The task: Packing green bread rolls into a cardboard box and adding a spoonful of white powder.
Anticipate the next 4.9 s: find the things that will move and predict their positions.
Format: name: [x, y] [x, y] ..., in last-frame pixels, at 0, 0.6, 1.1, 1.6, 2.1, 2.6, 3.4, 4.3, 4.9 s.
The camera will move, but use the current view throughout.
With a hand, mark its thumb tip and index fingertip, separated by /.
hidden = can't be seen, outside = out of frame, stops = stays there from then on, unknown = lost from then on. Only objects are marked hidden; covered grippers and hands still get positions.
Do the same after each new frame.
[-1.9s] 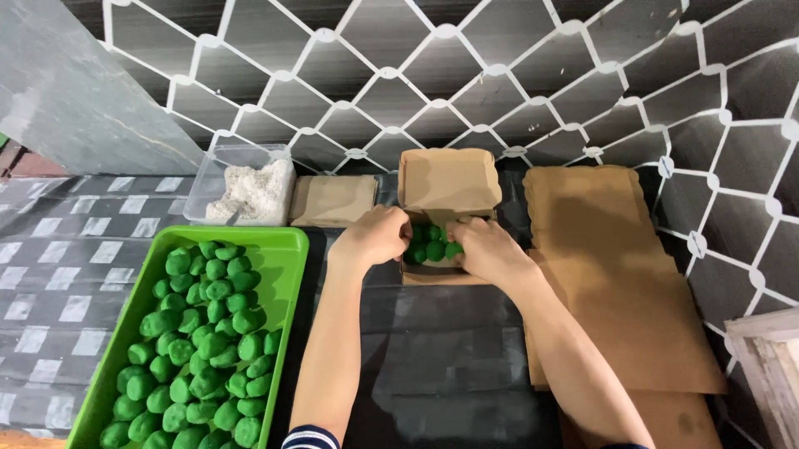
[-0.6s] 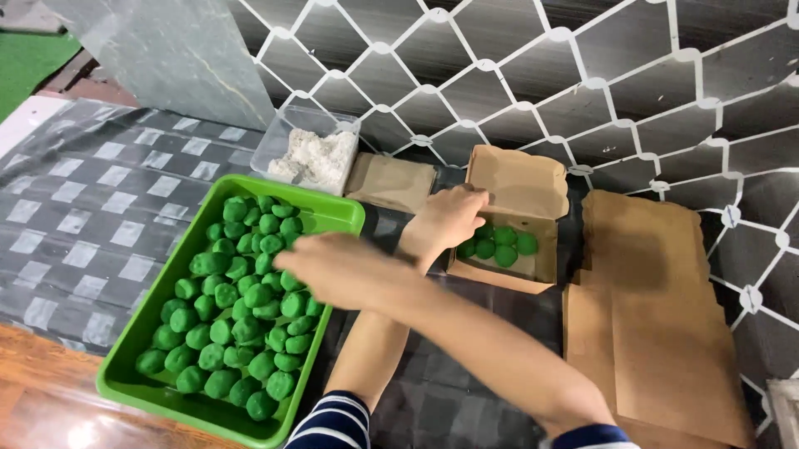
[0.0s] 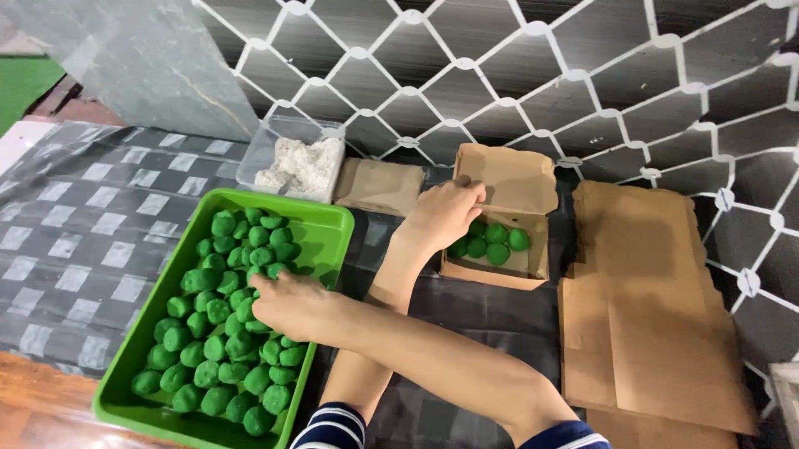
cardboard box with hinged lid: [502, 218] [501, 211] [501, 211] [501, 211] [501, 211] [501, 211] [501, 211] [499, 207] [513, 199]
green bread roll: [262, 307] [519, 211] [527, 227] [517, 237] [513, 253] [510, 253] [522, 253] [522, 251] [528, 241]
left hand: [476, 212]/[474, 206] [490, 257]/[507, 246] [486, 250]/[511, 231] [481, 245]/[492, 233] [483, 249]/[495, 230] [485, 251]/[496, 227] [518, 242]/[504, 254] [525, 337]/[517, 271] [519, 329]/[523, 261]
right hand: [274, 307]/[261, 311] [523, 231]/[520, 172] [532, 228]/[521, 214] [526, 239]/[508, 233] [525, 265]/[520, 253] [522, 262]/[525, 257] [562, 190]/[581, 177] [527, 184]/[526, 204] [535, 186]/[537, 199]

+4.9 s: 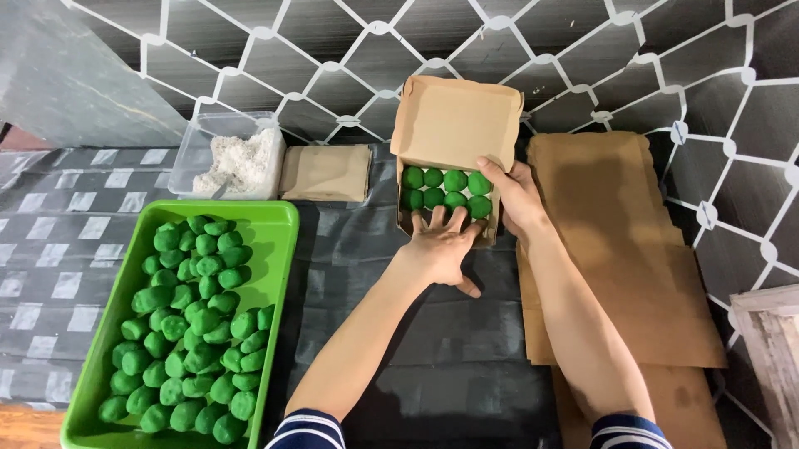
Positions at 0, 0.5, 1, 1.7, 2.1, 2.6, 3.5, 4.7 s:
metal spoon: hidden hidden hidden hidden hidden [219, 161] [205, 170] [197, 180]
left hand: [478, 298]/[477, 228] [479, 289]/[473, 233] [478, 279]/[471, 234] [316, 127]/[282, 95] [241, 180]/[213, 175] [218, 181]/[208, 179] [193, 179]/[198, 177] [190, 185]/[189, 191]
right hand: [469, 151]/[475, 164] [468, 143]/[488, 150] [466, 147]/[486, 151] [467, 143]/[485, 154] [468, 151]/[486, 158] stops

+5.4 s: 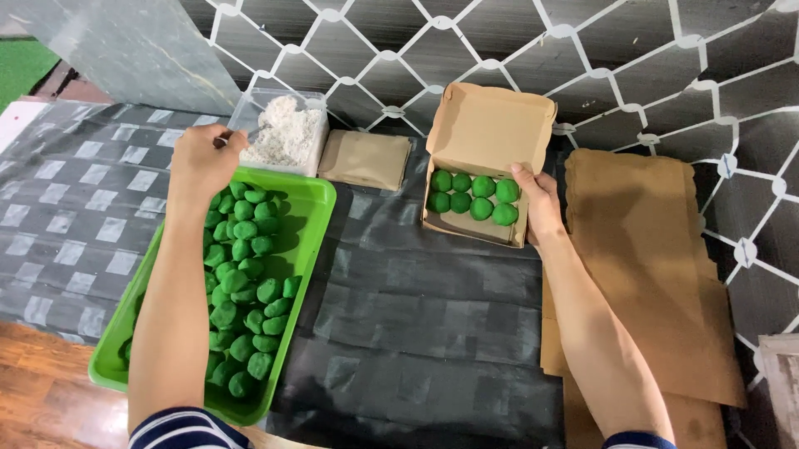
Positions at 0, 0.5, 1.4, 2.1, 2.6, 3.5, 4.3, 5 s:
metal spoon: [248, 137] [239, 154] [240, 153] [252, 147] [383, 179] [460, 226] [465, 225] [459, 226]
left hand: [250, 141]/[244, 145] [234, 159]/[226, 161] [230, 157]/[221, 160] [249, 153]/[242, 158] [368, 188]/[361, 189] [444, 223]/[436, 226] [451, 220]/[445, 225] [447, 221]/[438, 228]
right hand: [512, 161]/[526, 172] [505, 158]/[519, 166] [505, 156]/[518, 167] [510, 161]/[525, 169] [507, 156]/[522, 165] [494, 156]/[501, 174] stops

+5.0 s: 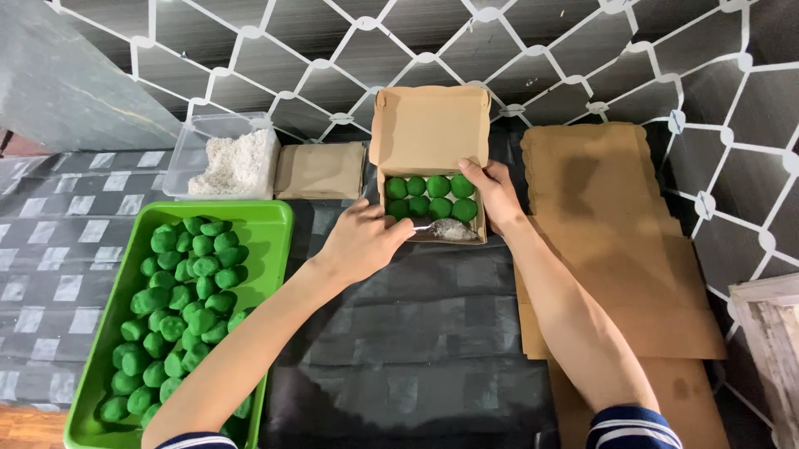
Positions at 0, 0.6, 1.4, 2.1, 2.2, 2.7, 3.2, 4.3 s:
metal spoon: [421, 228] [406, 227] [397, 228] [389, 226] [382, 223] [293, 177] [198, 173] [188, 186]
left hand: [408, 225]/[401, 233] [391, 223]/[384, 234] [367, 221]/[378, 235] [369, 225]/[364, 232] [365, 223]/[358, 228] [279, 183]/[278, 193] [181, 180]/[173, 178] [185, 193]/[176, 198]

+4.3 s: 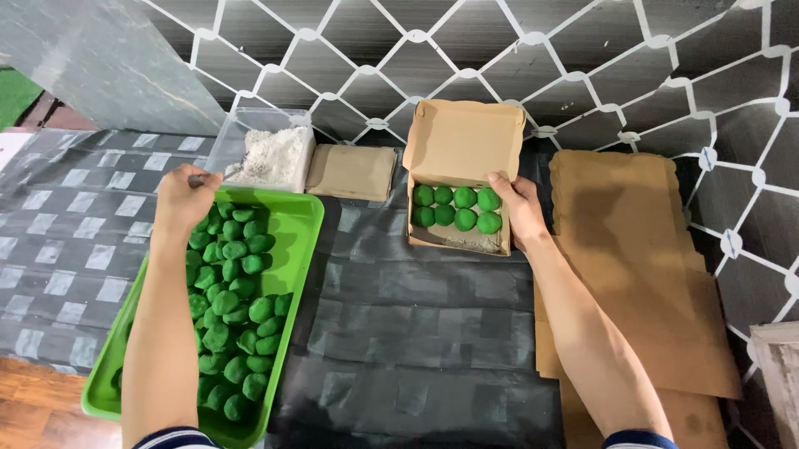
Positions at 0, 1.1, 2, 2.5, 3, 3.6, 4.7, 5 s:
metal spoon: [226, 175] [224, 178] [299, 171] [387, 214] [393, 220] [401, 227] [421, 232] [429, 232]
left hand: [223, 181]/[213, 184] [210, 182]/[204, 188] [285, 180]/[282, 187] [371, 214]/[365, 214] [377, 220]/[370, 217] [382, 219]/[381, 227] [400, 226]/[401, 244] [403, 226]/[405, 245]

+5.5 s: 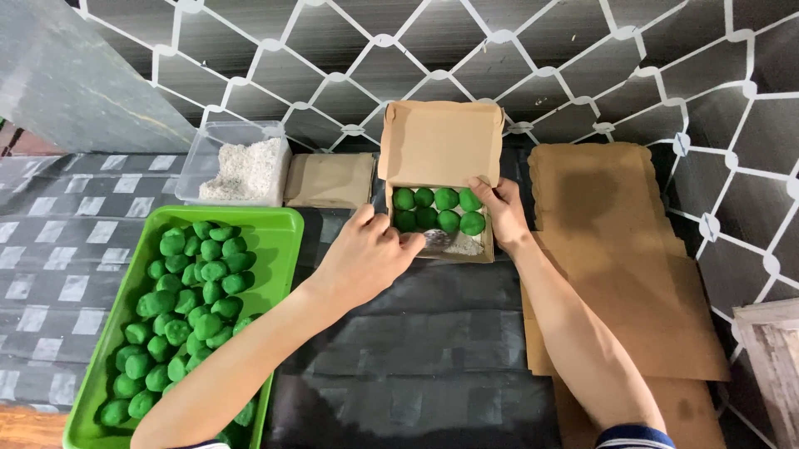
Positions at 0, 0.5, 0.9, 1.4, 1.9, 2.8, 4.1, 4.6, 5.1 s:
metal spoon: [426, 237] [450, 243] [460, 245] [460, 242] [386, 236] [214, 165] [200, 192] [222, 191] [331, 214]
left hand: [403, 236]/[398, 249] [437, 239]/[422, 249] [443, 239]/[433, 249] [435, 238]/[433, 247] [363, 240]/[361, 239] [207, 175]/[192, 158] [186, 196]/[184, 204] [211, 197]/[210, 206] [302, 220]/[300, 226]

